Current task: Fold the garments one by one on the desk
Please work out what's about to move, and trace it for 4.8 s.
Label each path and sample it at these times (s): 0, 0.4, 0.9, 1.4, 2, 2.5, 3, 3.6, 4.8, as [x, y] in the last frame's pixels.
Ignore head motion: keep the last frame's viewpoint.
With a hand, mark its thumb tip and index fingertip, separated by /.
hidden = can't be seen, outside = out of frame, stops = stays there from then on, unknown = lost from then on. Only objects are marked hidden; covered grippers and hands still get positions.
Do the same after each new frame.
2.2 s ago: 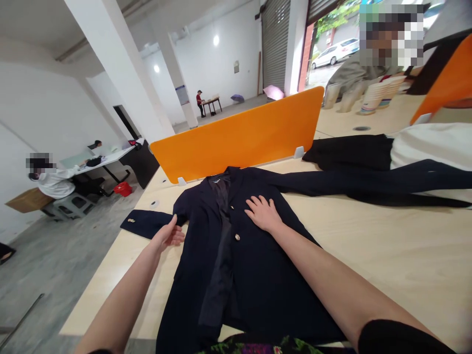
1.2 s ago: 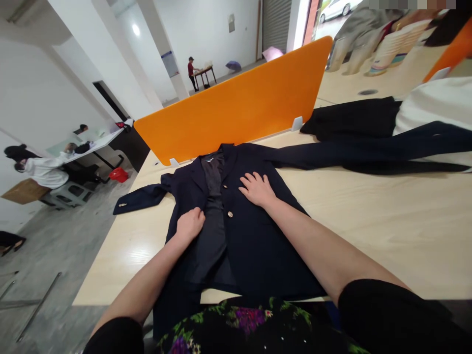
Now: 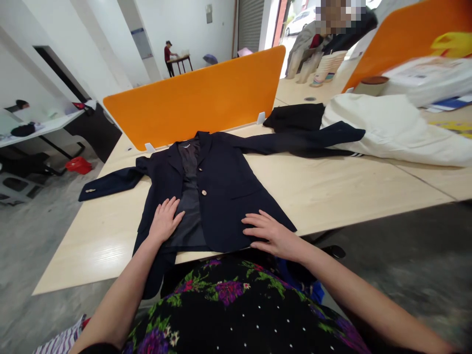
navy blazer: [203, 199] [206, 198] [206, 200] [203, 203] [203, 204] [203, 205] [206, 203] [208, 200] [211, 204]
left hand: [181, 213]/[180, 201] [204, 242]/[201, 229] [200, 240]/[212, 232] [226, 243]/[230, 241] [157, 219]/[149, 213] [172, 229]/[167, 230] unknown
right hand: [253, 244]/[243, 235] [273, 193]/[271, 195] [272, 185]/[272, 182] [264, 188]/[260, 185] [269, 203]/[269, 195] [237, 197]/[232, 189] [204, 203]/[199, 193] [210, 199]/[197, 192] [217, 201]/[207, 198]

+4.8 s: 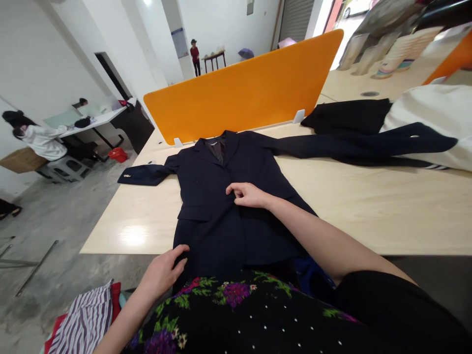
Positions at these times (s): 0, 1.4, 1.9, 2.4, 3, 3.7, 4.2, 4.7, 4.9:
left hand: [183, 258]/[187, 251] [183, 164]/[183, 157] [213, 171]/[211, 162] [219, 173]/[218, 167] [227, 176]/[225, 165] [227, 175]/[224, 165] [242, 204]/[238, 191] stops
right hand: [239, 199]/[228, 196] [218, 233]/[205, 221] [214, 256]/[204, 248] [220, 201]/[215, 191] [247, 167]/[250, 159] [249, 167]/[249, 160] [250, 168]/[249, 160] [289, 200]/[292, 192] [303, 219]/[308, 213]

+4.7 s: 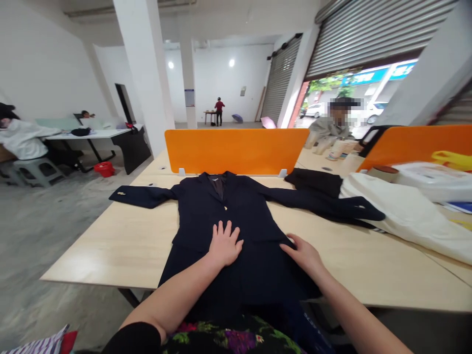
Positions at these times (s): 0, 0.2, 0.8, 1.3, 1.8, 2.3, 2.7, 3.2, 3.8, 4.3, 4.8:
navy blazer: [229, 234] [228, 236] [228, 237] [226, 234] [223, 233] [228, 231] [226, 226] [224, 225] [224, 227] stops
left hand: [243, 241]/[239, 228] [243, 242]/[239, 229] [241, 241]/[238, 228] [241, 228]/[238, 230] [238, 227]/[239, 228] [237, 229]/[240, 229] [237, 230]/[240, 229] [235, 226]/[238, 225] [204, 189]/[202, 190] [204, 211]/[200, 208] [199, 192]/[197, 193]
right hand: [283, 242]/[285, 235] [297, 261]/[299, 257] [275, 256]/[271, 242] [320, 215]/[319, 202] [329, 193]/[330, 193] [336, 189]/[329, 187] [247, 178]/[236, 178] [245, 195]/[246, 191] [252, 192]/[249, 193] [254, 192]/[251, 192] [244, 195]/[246, 190]

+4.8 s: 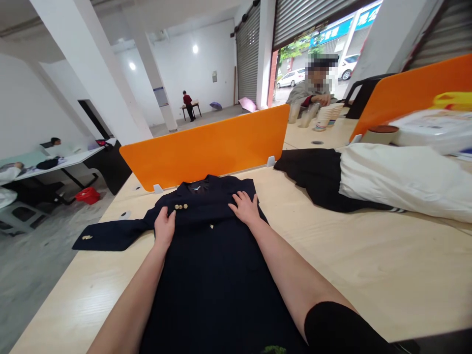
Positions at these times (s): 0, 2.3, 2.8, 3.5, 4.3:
left hand: [177, 216]/[175, 218] [45, 229]/[61, 223] [175, 205]/[176, 204] [164, 227]/[159, 223] [160, 212]/[163, 209]
right hand: [232, 204]/[233, 197] [221, 215]/[218, 208] [227, 206]/[227, 201] unknown

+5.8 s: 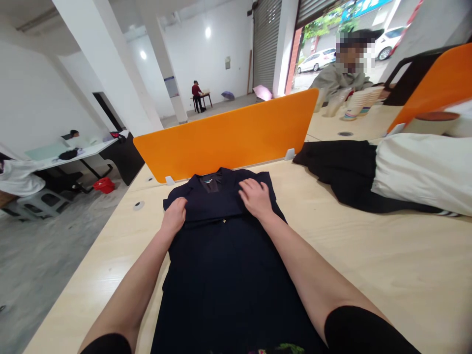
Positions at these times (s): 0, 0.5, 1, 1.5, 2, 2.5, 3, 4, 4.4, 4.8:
navy blazer: [225, 251] [225, 256] [225, 256] [225, 256] [225, 256] [225, 256] [225, 256] [226, 264] [226, 257] [226, 261]
left hand: [183, 209]/[188, 203] [189, 210]/[185, 202] [207, 247]/[203, 232] [190, 253]/[185, 240] [189, 243]/[184, 231] [189, 240]/[184, 228] [191, 263]/[189, 250] [181, 323]/[189, 298] outside/[236, 325] outside
right hand: [244, 192]/[241, 186] [237, 202]/[238, 194] [240, 202]/[239, 194] [241, 239]/[237, 225] [238, 229]/[235, 217] [266, 275]/[254, 254] [325, 319]/[307, 287] outside/[267, 339] outside/[269, 351] [247, 309]/[233, 300]

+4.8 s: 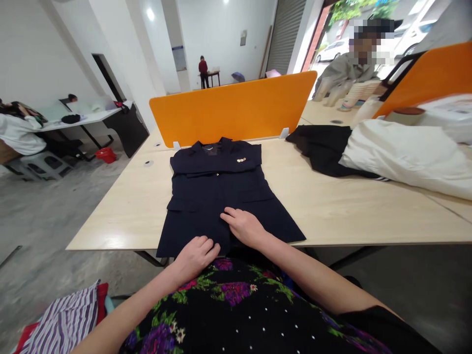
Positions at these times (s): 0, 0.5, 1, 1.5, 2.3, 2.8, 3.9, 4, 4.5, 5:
left hand: [210, 251]/[219, 246] [187, 254]/[191, 240] [184, 184]/[182, 177] [191, 177]/[186, 171] [186, 220]/[191, 209] [158, 252]/[177, 242] unknown
right hand: [231, 222]/[222, 219] [254, 210]/[251, 206] [275, 206]/[281, 212] [296, 219]/[300, 227] [284, 227]/[277, 210] [302, 249]/[273, 230] [256, 159]/[262, 157] [254, 165]/[259, 162] [267, 167]/[267, 170] [226, 164]/[226, 166]

